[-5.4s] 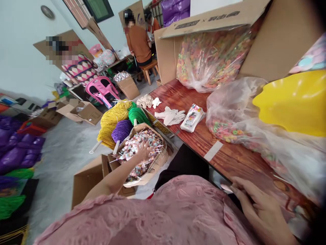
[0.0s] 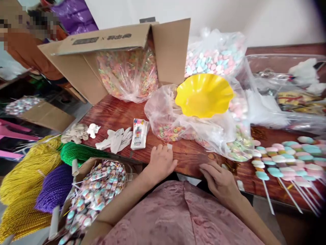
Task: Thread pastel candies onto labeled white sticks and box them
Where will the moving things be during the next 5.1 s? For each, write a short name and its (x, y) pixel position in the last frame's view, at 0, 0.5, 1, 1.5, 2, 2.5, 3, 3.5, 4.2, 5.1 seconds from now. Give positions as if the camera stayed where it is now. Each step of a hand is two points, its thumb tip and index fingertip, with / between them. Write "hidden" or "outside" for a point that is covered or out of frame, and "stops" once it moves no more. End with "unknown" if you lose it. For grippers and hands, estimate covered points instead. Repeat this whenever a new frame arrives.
thick stack of printed candy wrappers: (139, 133) (139, 133) (139, 133) (146, 126) (139, 128) (136, 127) (139, 128) (132, 129) (145, 139) (149, 141)
left hand: (178, 163)/(171, 157) (151, 133)/(146, 134) (146, 132)/(134, 118) (145, 131)/(136, 117) (141, 132)/(129, 120) (141, 133)/(127, 120) (145, 135)/(133, 120) (134, 130)/(125, 117) (151, 151)/(138, 124) (155, 153)/(142, 127)
right hand: (204, 171)/(199, 169) (232, 177)/(227, 171) (217, 166)/(209, 167) (209, 170)/(202, 169) (150, 125)/(147, 127) (143, 129)/(139, 131) (146, 132)/(139, 131) (155, 132)/(154, 130) (158, 136)/(147, 125) (164, 138)/(154, 134)

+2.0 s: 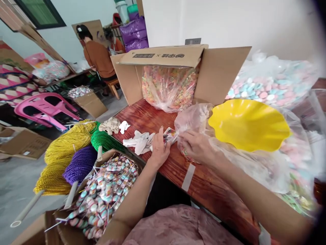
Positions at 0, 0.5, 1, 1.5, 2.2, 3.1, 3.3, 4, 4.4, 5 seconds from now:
thick stack of printed candy wrappers: (169, 138) (167, 136) (169, 138) (162, 137) (175, 152) (180, 155) (180, 156) (170, 156) (170, 159) (167, 124)
thin stack of printed candy wrappers: hidden hidden hidden hidden hidden hidden hidden (184, 160) (197, 151) (257, 182)
left hand: (169, 142)/(162, 128) (168, 143)/(160, 127) (171, 146)/(164, 128) (165, 139)/(157, 123) (179, 167)/(170, 135) (184, 171)/(173, 139) (185, 171)/(172, 139) (179, 161)/(174, 139) (179, 164)/(182, 153) (168, 131)/(170, 118)
right hand: (183, 139)/(178, 140) (173, 140)/(168, 141) (174, 145)/(169, 141) (184, 148)/(183, 145) (189, 153)/(182, 140) (195, 158)/(188, 151) (197, 159)/(189, 155) (187, 159)/(180, 159) (200, 150)/(196, 150) (269, 186)/(275, 185)

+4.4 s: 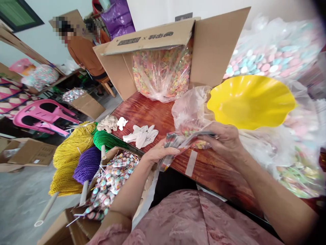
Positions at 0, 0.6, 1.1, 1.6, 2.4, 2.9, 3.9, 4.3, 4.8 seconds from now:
thick stack of printed candy wrappers: (170, 148) (165, 115) (164, 121) stops
thin stack of printed candy wrappers: (196, 137) (261, 159) (253, 169) (264, 181) (221, 159) (221, 173) (235, 169) (231, 169) (231, 169)
left hand: (180, 152)/(182, 141) (166, 122)/(167, 108) (232, 192)/(221, 167) (266, 184)/(263, 182) (227, 151)/(224, 151) (225, 178)/(223, 176) (233, 168)/(230, 170) (231, 166)/(241, 161) (227, 175)/(227, 177)
right hand: (199, 135)/(196, 136) (273, 162)/(279, 160) (269, 178)/(276, 174) (273, 188)/(276, 183) (269, 198)/(264, 192) (279, 197)/(276, 192) (280, 206)/(274, 202) (280, 208)/(272, 201) (276, 218)/(270, 211)

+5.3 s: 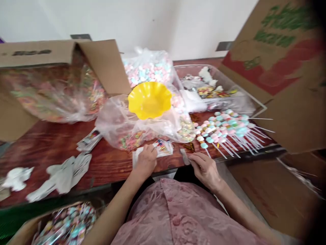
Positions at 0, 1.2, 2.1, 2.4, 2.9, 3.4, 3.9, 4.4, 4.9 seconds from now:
pastel candy skewer: (202, 141) (207, 133) (178, 143) (178, 144) (177, 144) (173, 145) (172, 143) (174, 143) (174, 145)
single clear printed candy wrapper: hidden hidden hidden hidden (162, 146) (162, 150) (164, 149) (169, 150) (169, 149)
left hand: (152, 153)/(155, 156) (153, 151)/(155, 153) (152, 150)/(156, 150) (153, 151)/(158, 151) (155, 152)/(160, 150) (176, 158)/(170, 156) (176, 154)/(172, 150) (180, 157)/(175, 140) (174, 151)/(171, 129)
right hand: (191, 160)/(186, 160) (211, 138)/(209, 133) (195, 141)/(195, 139) (196, 140)/(195, 139) (194, 142)/(193, 141) (187, 136)/(187, 137) (183, 133)/(183, 135) (184, 129)/(184, 133) (183, 135)/(184, 141)

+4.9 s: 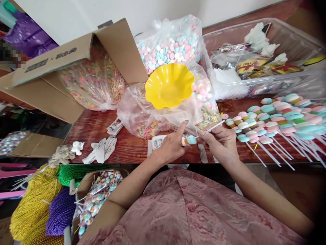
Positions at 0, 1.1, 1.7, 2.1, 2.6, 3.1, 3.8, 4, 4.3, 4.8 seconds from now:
pastel candy skewer: (187, 141) (181, 141) (182, 145) (186, 143) (185, 148) (183, 148) (183, 149) (183, 152) (180, 151) (178, 154)
single clear printed candy wrapper: (183, 143) (180, 145) (181, 147) (177, 144) (176, 145) (178, 148) (177, 149) (177, 152) (179, 152) (179, 156)
left hand: (189, 146)/(187, 121) (192, 159)/(188, 120) (193, 161)/(189, 122) (182, 163)/(178, 129) (183, 152)/(177, 152) (182, 152)/(176, 152) (184, 154)/(177, 150) (187, 160)/(178, 155) (191, 161)/(184, 155) (188, 160)/(185, 154)
right hand: (198, 131)/(200, 137) (192, 129)/(192, 134) (195, 143)/(194, 148) (204, 139)/(200, 140) (212, 154)/(204, 153) (203, 149)/(196, 148) (202, 149)/(196, 149) (203, 154)/(195, 156) (195, 148)/(191, 150) (183, 149)/(184, 151)

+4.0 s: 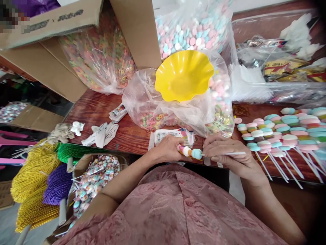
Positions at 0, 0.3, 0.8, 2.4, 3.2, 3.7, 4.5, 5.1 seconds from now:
pastel candy skewer: (191, 152) (188, 150) (184, 153) (177, 142) (180, 142) (182, 141) (177, 144) (169, 143)
single clear printed candy wrapper: (181, 149) (183, 150) (182, 154) (174, 145) (174, 149) (172, 152) (168, 150) (164, 143)
left hand: (190, 159)/(181, 153) (194, 161)/(188, 154) (191, 160)/(190, 153) (189, 153)/(189, 146) (185, 159)/(185, 144) (188, 164)/(187, 150) (183, 157)/(179, 149) (171, 153)/(175, 137)
right hand: (213, 158)/(205, 158) (205, 150)/(201, 151) (191, 149)/(191, 151) (183, 132)/(184, 136) (186, 126)/(190, 137) (192, 122)/(196, 133) (187, 132)/(191, 140) (181, 143)/(180, 142)

